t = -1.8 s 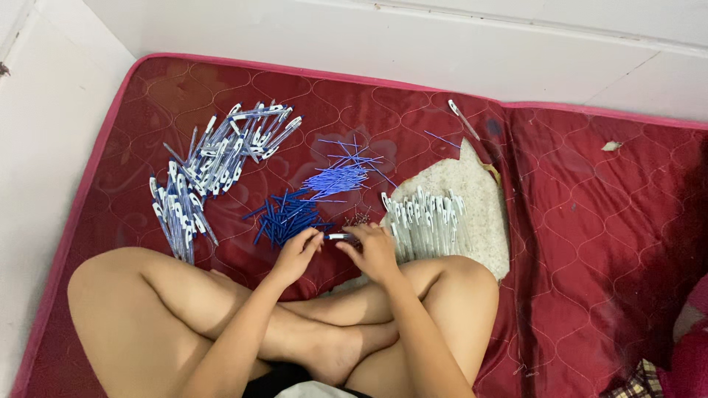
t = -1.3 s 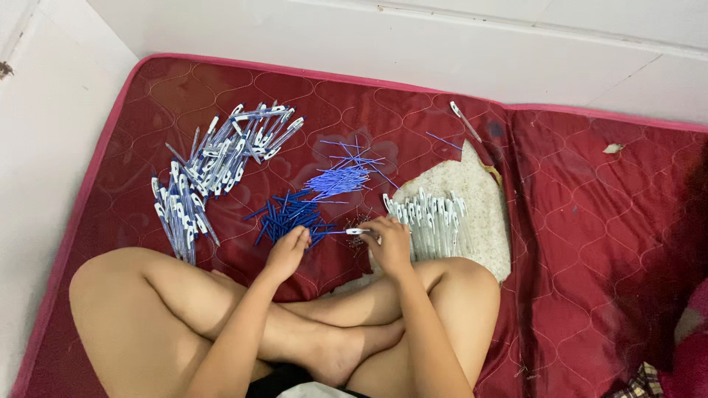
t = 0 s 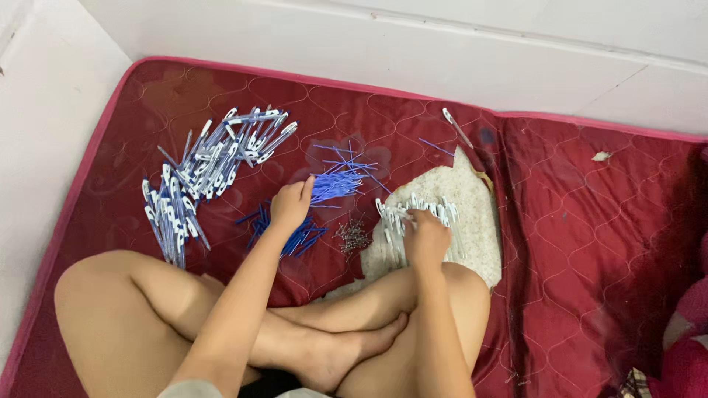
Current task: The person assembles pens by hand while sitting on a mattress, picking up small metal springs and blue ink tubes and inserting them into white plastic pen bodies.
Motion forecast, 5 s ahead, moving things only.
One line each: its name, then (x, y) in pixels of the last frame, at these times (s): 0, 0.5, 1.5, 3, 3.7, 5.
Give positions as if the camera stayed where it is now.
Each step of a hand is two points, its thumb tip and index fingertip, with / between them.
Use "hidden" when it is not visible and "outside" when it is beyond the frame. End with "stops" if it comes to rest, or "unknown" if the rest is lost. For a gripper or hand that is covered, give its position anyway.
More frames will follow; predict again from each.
clear pen with white clip: (410, 220) (438, 215) (447, 216) hidden hidden hidden
clear pen with white clip: hidden hidden hidden (333, 248) (350, 235) (438, 218)
left hand: (314, 178)/(308, 199) (309, 192)/(302, 201) (206, 228)/(192, 225) (319, 240)/(322, 259) (342, 236)/(342, 222) (352, 211)/(323, 205)
right hand: (405, 222)/(408, 216) (430, 221)/(436, 213) (436, 219)/(455, 209) (338, 253)/(335, 247) (353, 240)/(351, 231) (431, 219)/(436, 213)

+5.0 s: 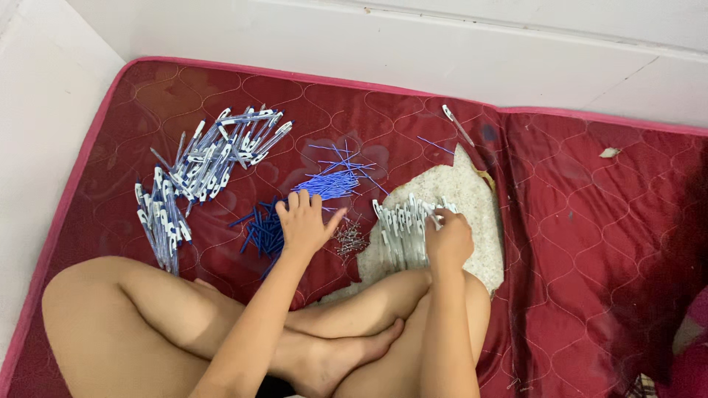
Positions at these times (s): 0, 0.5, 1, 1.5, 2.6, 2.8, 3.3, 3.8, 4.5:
clear pen with white clip: hidden hidden hidden hidden (322, 244) (322, 243) (320, 239) (323, 240) (352, 229)
left hand: (346, 214)/(317, 208) (275, 179)/(269, 168) (240, 166)/(224, 155) (208, 159)/(205, 161) (307, 238)/(310, 248) (308, 237)/(309, 246) (306, 234)/(305, 248) (304, 231)/(305, 248) (289, 228)/(289, 244)
right hand: (429, 221)/(435, 215) (428, 220)/(439, 216) (429, 211)/(445, 207) (433, 208)/(449, 203) (328, 247)/(329, 248) (326, 247)/(328, 243) (326, 241)/(326, 242) (330, 242)/(327, 238) (362, 229)/(356, 229)

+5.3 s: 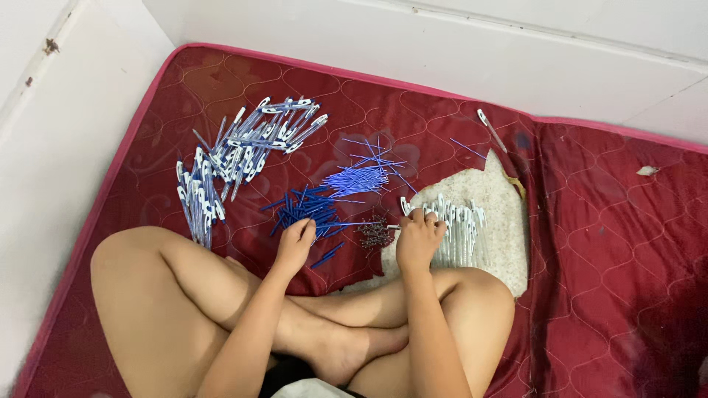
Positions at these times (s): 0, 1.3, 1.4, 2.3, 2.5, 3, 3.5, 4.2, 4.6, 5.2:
clear pen with white clip: (395, 227) (460, 225) (459, 226) hidden hidden hidden hidden hidden hidden hidden
clear pen with white clip: hidden hidden hidden (365, 238) (357, 235) (356, 240) (388, 231) (409, 228) (444, 220) (445, 218)
blue ink tube: hidden hidden hidden hidden hidden hidden (348, 224) (345, 178) hidden hidden
left hand: (314, 223)/(315, 239) (321, 216)/(309, 213) (302, 209)/(284, 198) (359, 263)/(357, 261) (337, 233)/(340, 237) (341, 231)/(343, 247) (307, 223)/(310, 227) (325, 177)/(328, 195) (317, 179)/(316, 187) (271, 191)/(255, 177)
right hand: (410, 226)/(404, 229) (449, 234)/(459, 229) (448, 234)/(460, 228) (360, 228)/(355, 228) (355, 237)/(356, 234) (354, 245)/(355, 237) (387, 233)/(386, 227) (415, 232)/(406, 230) (437, 225)/(445, 219) (433, 224)/(447, 213)

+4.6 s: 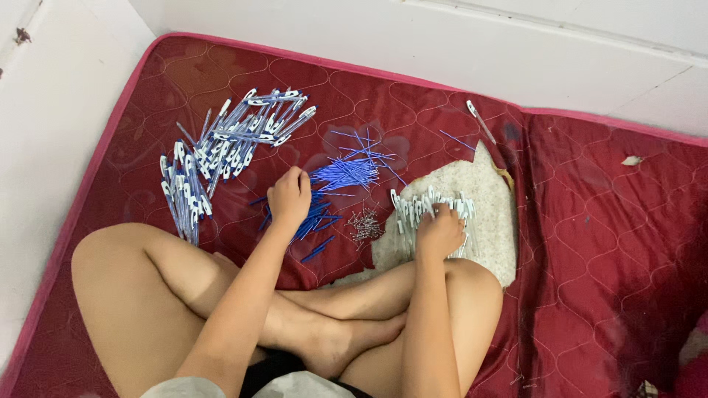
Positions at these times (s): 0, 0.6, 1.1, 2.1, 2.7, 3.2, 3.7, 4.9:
clear pen with white clip: hidden hidden hidden (332, 232) (382, 222) (374, 215) (366, 216) (438, 216)
blue ink tube: hidden hidden hidden hidden (321, 218) (343, 224) (345, 229) (361, 197)
left hand: (305, 172)/(304, 180) (258, 185)/(240, 172) (230, 178)/(211, 176) (319, 222)/(317, 238) (287, 205)/(291, 224) (308, 214)/(306, 232) (332, 233)/(336, 232) (253, 177)/(235, 169)
right hand: (427, 217)/(435, 210) (423, 216)/(437, 204) (421, 207)/(430, 200) (337, 234)/(339, 231) (393, 223)/(386, 222) (368, 214)/(369, 220) (358, 224)/(360, 226) (423, 220)/(441, 210)

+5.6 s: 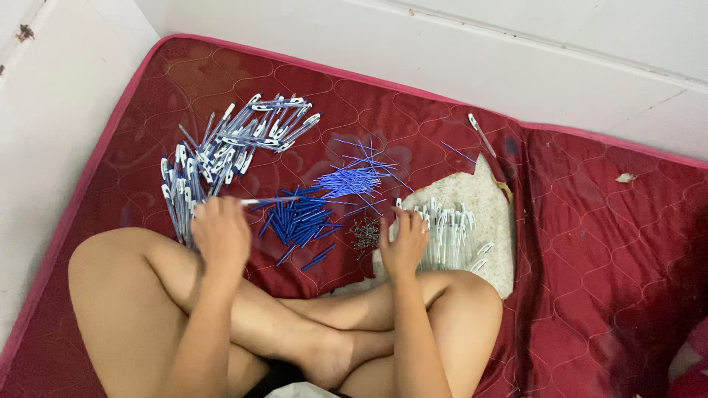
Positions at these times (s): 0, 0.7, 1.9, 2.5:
clear pen with white clip: (263, 201) (334, 242) (374, 233) (390, 237)
left hand: (239, 205)/(232, 210) (328, 237)/(320, 247) (345, 235)/(349, 215) (363, 230)/(353, 225)
right hand: (383, 221)/(393, 209) (342, 247)/(343, 241) (384, 240)/(380, 234) (404, 239)/(395, 237)

